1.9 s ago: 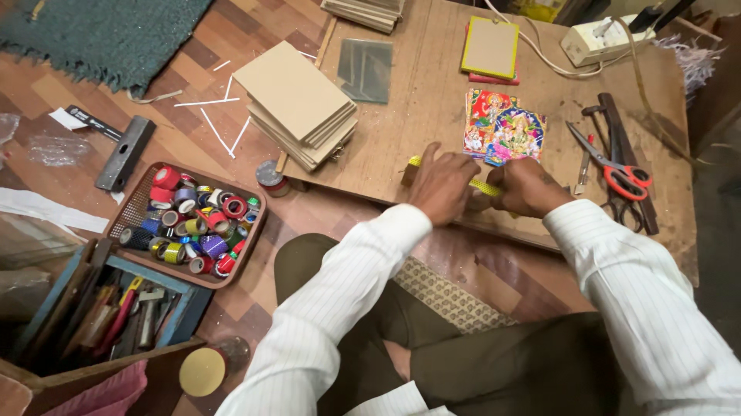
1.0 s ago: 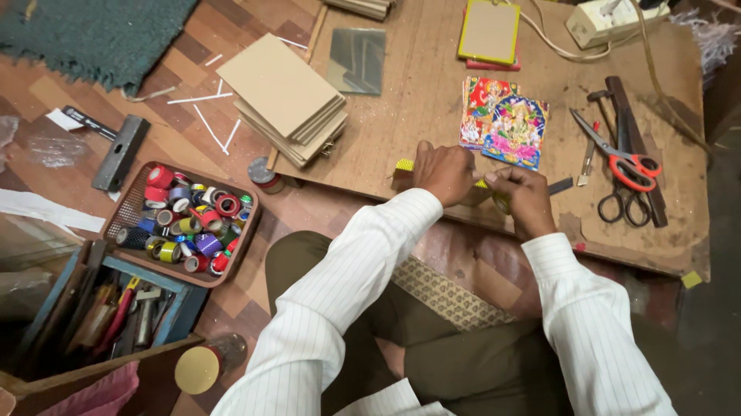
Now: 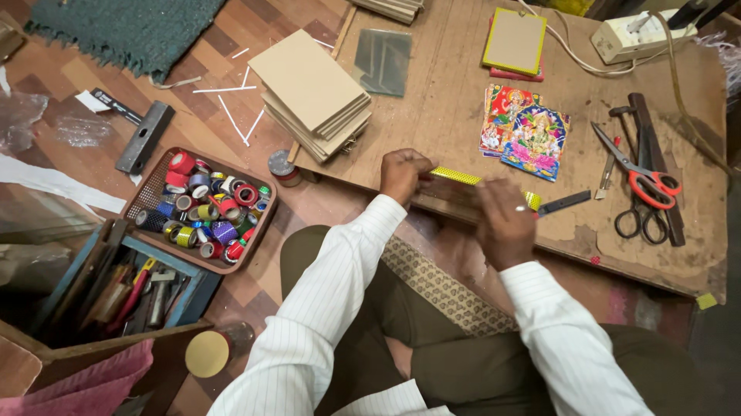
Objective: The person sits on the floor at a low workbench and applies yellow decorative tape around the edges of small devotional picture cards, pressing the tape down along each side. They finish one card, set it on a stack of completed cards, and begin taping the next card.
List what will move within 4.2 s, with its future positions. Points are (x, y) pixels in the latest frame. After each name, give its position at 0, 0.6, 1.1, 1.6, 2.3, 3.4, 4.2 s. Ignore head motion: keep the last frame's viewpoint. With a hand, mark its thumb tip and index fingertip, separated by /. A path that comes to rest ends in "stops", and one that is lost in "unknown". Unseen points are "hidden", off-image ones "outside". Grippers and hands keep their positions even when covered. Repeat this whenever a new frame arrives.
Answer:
yellow patterned tape roll: (531, 201) hidden hidden hidden (445, 249) (443, 259) (441, 260)
utility knife with red end: (563, 203) (563, 203) (563, 203) (563, 203) (563, 203) (486, 284) (475, 269)
left hand: (434, 162)/(428, 166) (457, 187)/(469, 175) (426, 167)/(426, 158) (430, 153)/(421, 144) (455, 258)/(439, 241) (452, 264)/(443, 246) (449, 264)/(441, 244)
right hand: (487, 197)/(483, 184) (478, 193)/(476, 173) (505, 193)/(489, 177) (505, 200)/(505, 191) (516, 229)/(510, 231) (480, 286)/(478, 261) (481, 285)/(486, 272)

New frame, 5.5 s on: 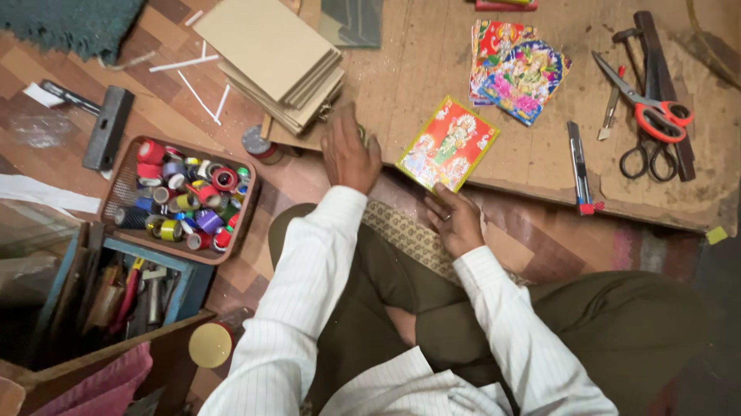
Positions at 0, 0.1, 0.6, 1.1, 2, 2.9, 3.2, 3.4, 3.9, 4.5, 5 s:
red devotional card with yellow border: (448, 146) (454, 143) (465, 216) (437, 254) (439, 259) (455, 261) (458, 274) (454, 209) (461, 192) outside outside
left hand: (370, 140)/(350, 105) (386, 146)/(376, 114) (471, 196)/(477, 173) (439, 215)/(442, 210) (424, 238)/(441, 220) (472, 213)/(481, 205) (467, 211)/(471, 205) (414, 150)/(414, 151) (411, 152)/(417, 150) (469, 196)/(463, 190) (483, 223)/(473, 219)
right hand: (442, 191)/(439, 186) (450, 182)/(449, 177) (488, 210)/(492, 199) (441, 236)/(449, 229) (438, 243)/(444, 236) (476, 226)/(476, 221) (481, 224)/(477, 222) (515, 212)/(505, 201) (504, 217)/(490, 214) (558, 12)/(548, 15) outside

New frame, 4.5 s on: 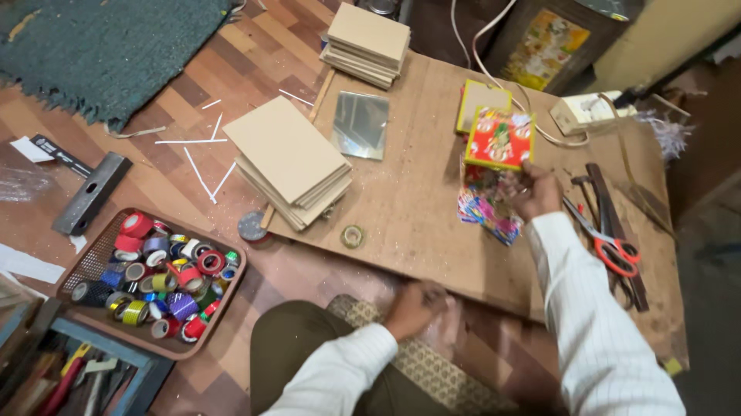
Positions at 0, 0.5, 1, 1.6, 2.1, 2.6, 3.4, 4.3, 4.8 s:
red devotional card with yellow border: (500, 139) (490, 115) stops
tan backing board: (285, 149) (285, 149) (285, 149) (273, 146) (456, 251) (445, 268) (444, 269) hidden hidden
blue and pink goddess picture: (492, 211) (492, 211) (492, 211) (492, 211) (492, 211) (492, 211) (508, 200) (444, 268) (444, 268)
left hand: (450, 302)/(444, 295) (463, 331)/(452, 324) (481, 353)/(478, 346) (475, 338)/(475, 337) (410, 275)/(410, 274) (419, 284)/(416, 285) (398, 272)/(395, 273) (421, 307)/(417, 270) (416, 302)/(418, 272)
right hand: (527, 155)/(519, 155) (522, 135)/(521, 138) (414, 94)/(427, 64) (284, 204)/(300, 136) (425, 277)/(466, 247) (451, 293)/(468, 276) (509, 229)/(505, 226) (446, 317)/(460, 295) (447, 312)/(459, 292)

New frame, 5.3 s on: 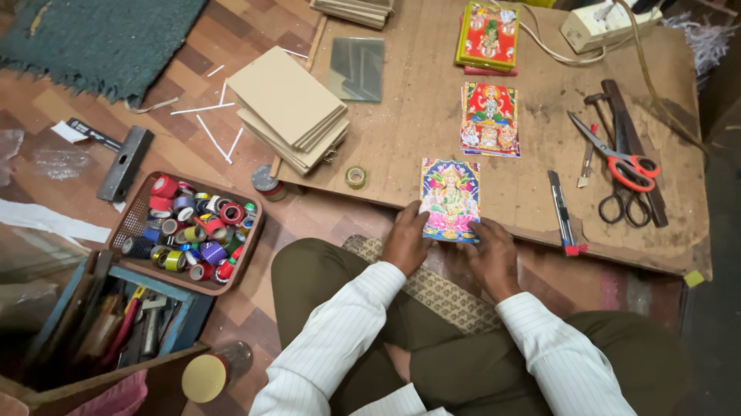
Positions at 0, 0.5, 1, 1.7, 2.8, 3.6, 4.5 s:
blue and pink goddess picture: (450, 201) (453, 197) (452, 181) (432, 213) (452, 200) (451, 201) (471, 191)
clear rectangular cover sheet: (357, 69) (357, 69) (357, 69) (369, 69) (460, 202) (451, 201) (471, 192)
left hand: (429, 241)/(428, 213) (436, 236)/(433, 220) (435, 207)/(426, 195) (418, 196)/(420, 195) (442, 247)/(420, 191) (442, 191)/(432, 187) (464, 191)/(449, 173)
right hand: (462, 245)/(472, 224) (471, 244)/(479, 220) (355, 167)/(354, 134) (375, 84)/(401, 92) (506, 219)/(504, 215) (477, 223)/(476, 211) (469, 199)/(491, 175)

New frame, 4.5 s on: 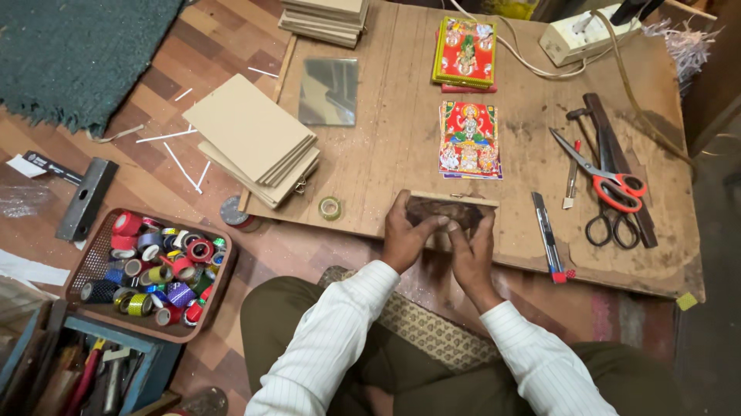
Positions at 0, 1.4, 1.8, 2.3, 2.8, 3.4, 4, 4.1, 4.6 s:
yellow patterned tape roll: (330, 208) (330, 208) (330, 208) (330, 208) (330, 208) (399, 260) (408, 282) (405, 283) (385, 275)
blue and pink goddess picture: (452, 217) (425, 229) (426, 228) (427, 226) stops
clear rectangular cover sheet: (452, 217) (425, 228) stops
left hand: (445, 216)/(428, 197) (413, 271)/(397, 242) (407, 267)/(395, 242) (407, 262)/(402, 253) (371, 237)/(353, 215) (404, 262)/(400, 253) (422, 289)/(412, 278) (424, 288)/(410, 276) (404, 271)/(379, 275)
right hand: (451, 222)/(473, 197) (450, 247)/(442, 251) (456, 270)/(464, 260) (459, 264)/(465, 250) (468, 263)/(473, 246) (447, 274)/(447, 253) (435, 278)/(433, 273) (433, 278)/(432, 276) (463, 270)/(465, 272)

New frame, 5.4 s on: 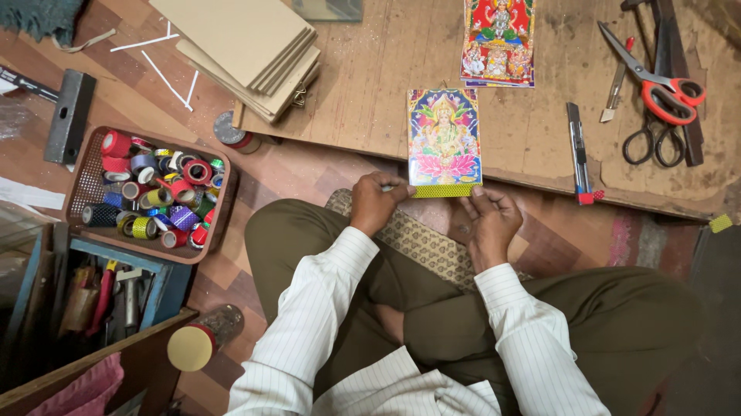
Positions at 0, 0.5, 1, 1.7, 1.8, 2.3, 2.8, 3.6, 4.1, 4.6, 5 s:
left hand: (412, 188)/(403, 184) (411, 188)/(404, 186) (410, 185)/(407, 186) (410, 183)/(408, 186) (412, 185)/(409, 186) (412, 175)/(408, 177) (419, 179)/(404, 160) (427, 178)/(423, 157) (427, 179)/(428, 154) stops
right hand: (478, 188)/(479, 191) (479, 186)/(481, 191) (478, 185)/(478, 190) (425, 184)/(465, 179) (442, 184)/(474, 177) (479, 172)/(478, 169) (468, 174)/(475, 161) (467, 176)/(472, 160) (453, 180)/(468, 155) (459, 178)/(467, 151) (456, 175)/(468, 149)

